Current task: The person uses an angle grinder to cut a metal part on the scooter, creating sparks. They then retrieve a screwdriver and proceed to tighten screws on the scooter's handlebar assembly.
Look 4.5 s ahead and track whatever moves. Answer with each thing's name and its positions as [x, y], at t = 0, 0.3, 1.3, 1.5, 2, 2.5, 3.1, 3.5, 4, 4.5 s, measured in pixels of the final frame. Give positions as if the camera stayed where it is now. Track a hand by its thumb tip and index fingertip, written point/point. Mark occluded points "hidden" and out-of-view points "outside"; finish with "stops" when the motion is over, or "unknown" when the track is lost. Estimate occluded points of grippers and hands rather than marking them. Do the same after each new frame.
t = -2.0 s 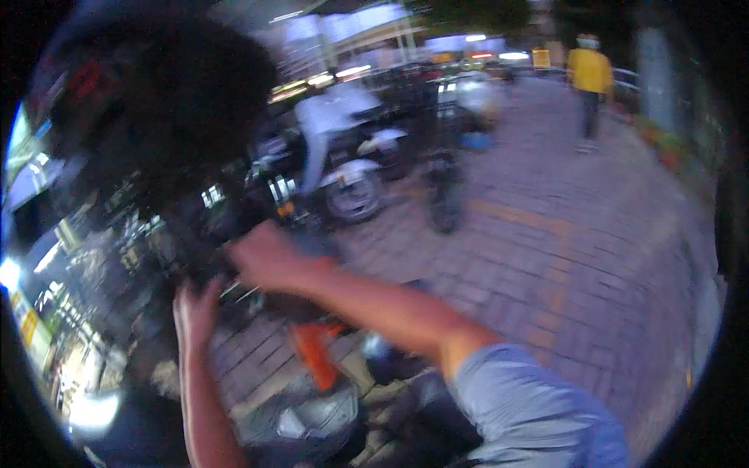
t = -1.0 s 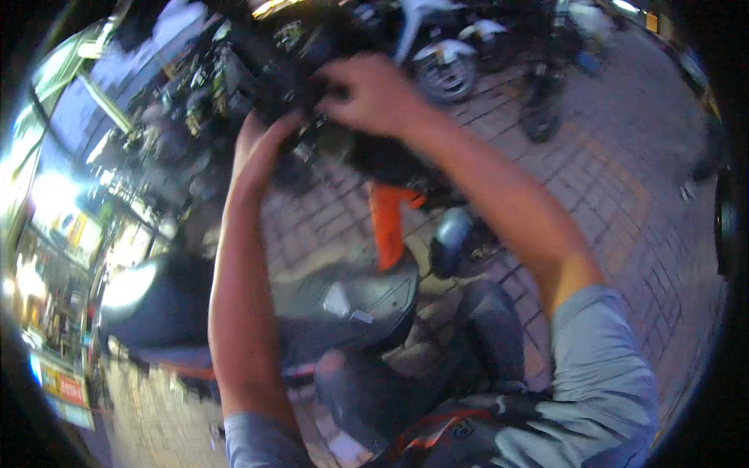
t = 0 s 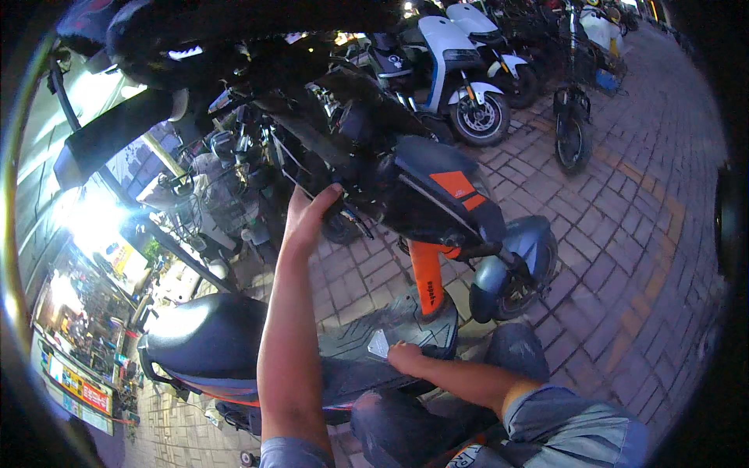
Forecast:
small silver L-shaped hex key: hidden hidden [375, 205] [368, 186] [406, 173] [378, 225] [362, 222] [365, 212] [368, 206] [376, 168]
left hand: [336, 187]/[326, 172] [331, 189]/[324, 174] [331, 188]/[326, 177] [335, 188]/[326, 178] [335, 187]/[332, 179] [326, 182]/[332, 187] [328, 183]/[333, 190] [323, 181]/[335, 190] [326, 182]/[336, 188] [325, 180]/[336, 183]
right hand: [398, 360]/[397, 353] [391, 355]/[389, 349] [380, 202]/[377, 191] [369, 189]/[366, 182] [407, 157]/[399, 152] [377, 208]/[376, 201] [368, 203]/[358, 195] [372, 195]/[361, 186] [380, 181]/[363, 174] [383, 171]/[379, 167]

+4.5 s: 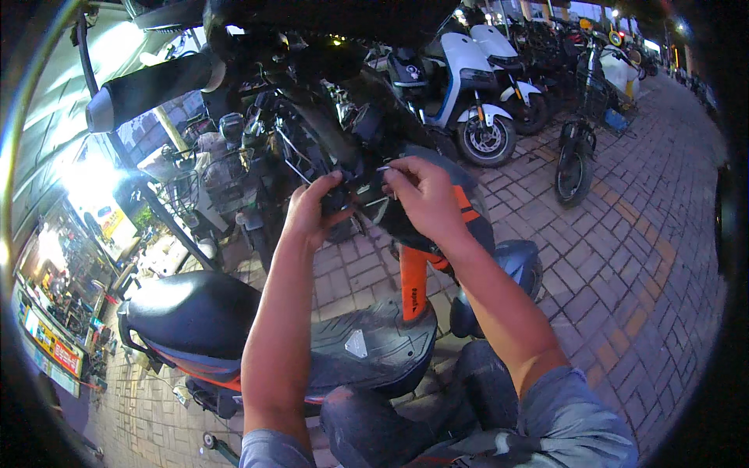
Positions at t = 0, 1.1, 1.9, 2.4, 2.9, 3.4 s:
small silver L-shaped hex key: [383, 170] [377, 171] [374, 167] [357, 172] stops
left hand: [331, 174]/[341, 179] [329, 174]/[339, 181] [329, 174]/[337, 179] [311, 177]/[323, 183] [308, 177]/[324, 178] [316, 175]/[329, 182]
right hand: [389, 174]/[384, 169] [394, 159]/[394, 156] [393, 161]/[396, 156] [374, 167]/[372, 167] [373, 165]/[370, 169] [375, 163]/[378, 167]

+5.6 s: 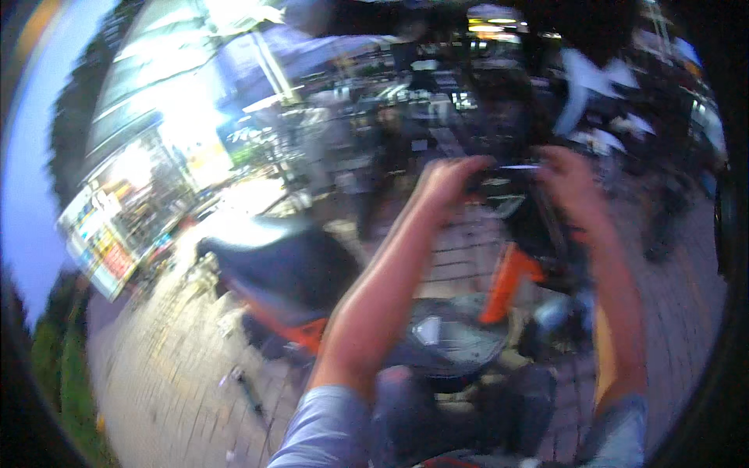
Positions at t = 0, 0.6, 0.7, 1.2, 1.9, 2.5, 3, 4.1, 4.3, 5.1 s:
small silver L-shaped hex key: [520, 167] [539, 162] [538, 163] [510, 168] [508, 165] [507, 196] [509, 167] [525, 162] [525, 158] [523, 154]
left hand: [485, 183]/[488, 173] [497, 159]/[498, 159] [495, 159]/[496, 158] [468, 159]/[472, 167] [472, 157]/[475, 164] [472, 157]/[474, 164] [476, 159]/[473, 165] [487, 158]/[487, 164] [485, 162]/[483, 168] [495, 161]/[488, 161]
right hand: [539, 172]/[536, 150] [559, 155]/[561, 144] [556, 157]/[557, 145] [524, 156]/[525, 166] [526, 164]/[528, 156] [524, 181]/[517, 183] [498, 158]/[501, 159] [508, 151]/[502, 162] [508, 148]/[501, 162] [506, 159]/[504, 157]

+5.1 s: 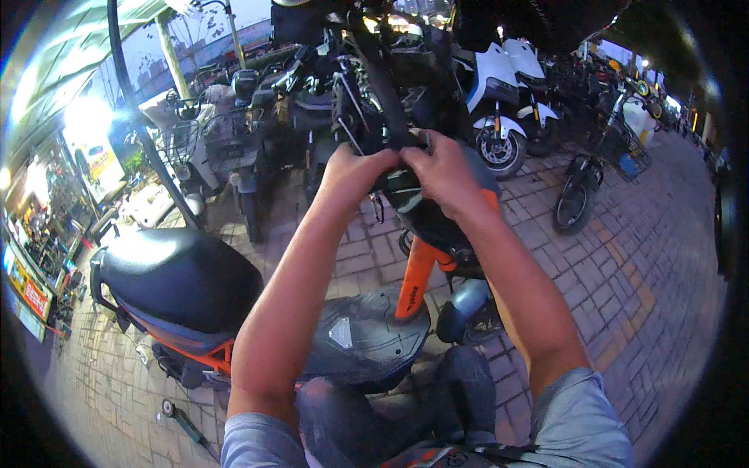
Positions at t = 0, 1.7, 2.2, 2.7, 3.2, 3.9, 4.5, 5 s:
small silver L-shaped hex key: [428, 143] [429, 147] [418, 133] [426, 160] [435, 168] [446, 146] hidden hidden
left hand: [396, 152]/[388, 152] [389, 162]/[373, 149] [394, 164]/[381, 157] [393, 165]/[365, 148] [389, 165]/[366, 148] [385, 166]/[367, 155] [376, 166]/[357, 157] [382, 165]/[363, 153]
right hand: [409, 149]/[407, 146] [417, 152]/[412, 150] [419, 144]/[422, 141] [414, 176]/[404, 156] [428, 172]/[425, 163] [465, 149]/[459, 140] [434, 153]/[428, 146] [425, 178]/[415, 175]

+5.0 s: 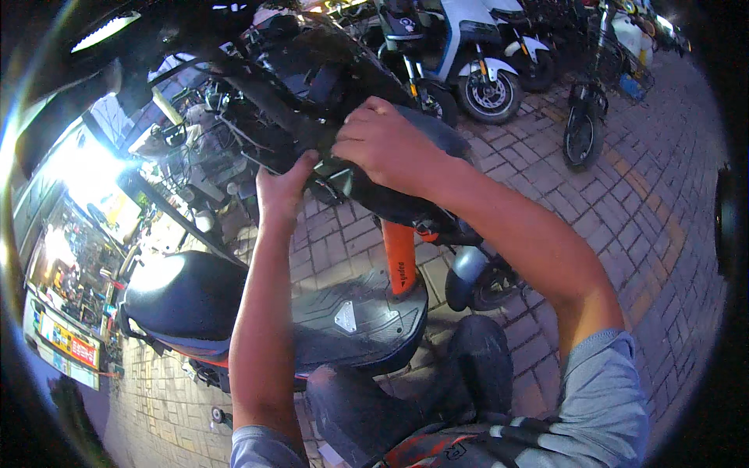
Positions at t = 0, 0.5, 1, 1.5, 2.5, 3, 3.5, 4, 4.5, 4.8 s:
small silver L-shaped hex key: hidden [336, 153] [322, 120] hidden hidden hidden hidden [328, 130] [327, 128] [322, 122]
left hand: [313, 154]/[298, 146] [316, 155]/[302, 146] [315, 155]/[302, 146] [316, 155]/[300, 145] [331, 151]/[304, 139] [335, 152]/[301, 143] [320, 156]/[297, 144] stops
right hand: [354, 157]/[344, 157] [348, 150]/[338, 145] [330, 125]/[328, 114] [336, 143]/[335, 135] [353, 122]/[354, 113] [380, 135]/[369, 127] [332, 130]/[333, 120] [352, 151]/[341, 138] [353, 153]/[339, 145] [339, 134]/[333, 128]

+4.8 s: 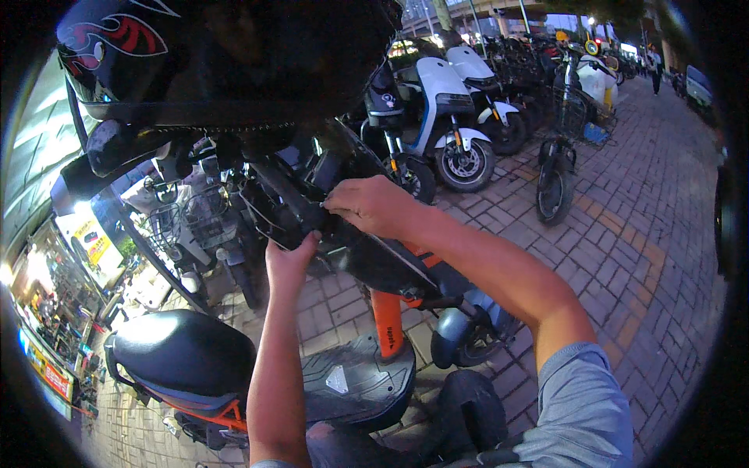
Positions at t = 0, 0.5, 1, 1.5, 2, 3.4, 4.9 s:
left hand: [315, 235]/[303, 227] [315, 234]/[301, 224] [316, 232]/[299, 223] [316, 233]/[299, 223] [316, 233]/[300, 224] [301, 232]/[288, 221] [315, 232]/[301, 224]
right hand: [338, 215]/[332, 210] [349, 231]/[337, 225] [333, 207]/[326, 201] [312, 181]/[311, 177] [329, 201]/[328, 192] [324, 213]/[319, 206] [339, 227]/[334, 217]

